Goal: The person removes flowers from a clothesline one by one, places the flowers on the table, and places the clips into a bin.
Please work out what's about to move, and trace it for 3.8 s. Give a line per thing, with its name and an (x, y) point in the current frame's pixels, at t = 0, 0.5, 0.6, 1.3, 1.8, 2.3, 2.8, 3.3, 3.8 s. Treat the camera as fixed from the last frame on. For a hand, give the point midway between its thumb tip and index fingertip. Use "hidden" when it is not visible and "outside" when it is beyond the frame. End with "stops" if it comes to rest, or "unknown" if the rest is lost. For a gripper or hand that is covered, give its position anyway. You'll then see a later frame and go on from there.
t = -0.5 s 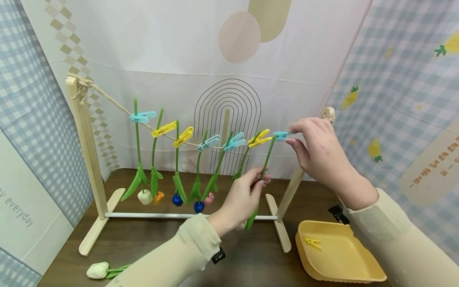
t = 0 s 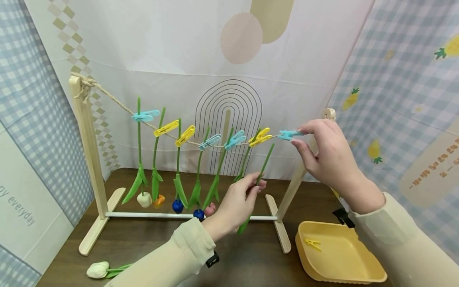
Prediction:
light blue clothespin: (288, 136) (289, 154) (288, 159) (299, 191) (315, 212) (319, 230) (314, 236) stops
pale pinkish-white tulip: (254, 189) (243, 203) (238, 204) (201, 235) (175, 246) (158, 253) (154, 256) stops
left hand: (264, 181) (257, 193) (254, 198) (226, 230) (201, 242) (187, 248) (179, 252) (174, 253) (183, 249)
right hand: (298, 137) (295, 155) (294, 160) (303, 190) (315, 211) (320, 230) (316, 235) stops

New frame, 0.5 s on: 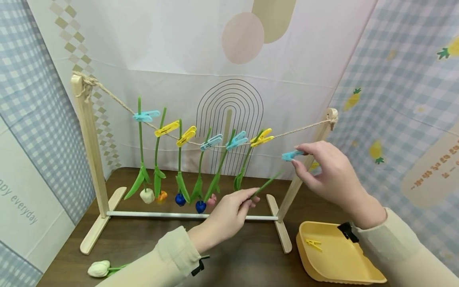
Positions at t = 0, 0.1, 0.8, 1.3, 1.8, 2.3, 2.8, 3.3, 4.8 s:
light blue clothespin: (291, 155) (291, 160) (301, 193) (317, 214) (321, 232) (315, 237) (315, 239) (315, 241) (317, 244)
pale pinkish-white tulip: (244, 204) (239, 205) (202, 236) (175, 247) (158, 253) (155, 256) (152, 256) (153, 256) (120, 257)
left hand: (258, 194) (255, 199) (227, 231) (202, 243) (188, 249) (180, 252) (175, 254) (183, 249) (232, 211)
right hand: (298, 157) (296, 162) (305, 192) (317, 213) (321, 231) (317, 236) (319, 241) (318, 239) (286, 178)

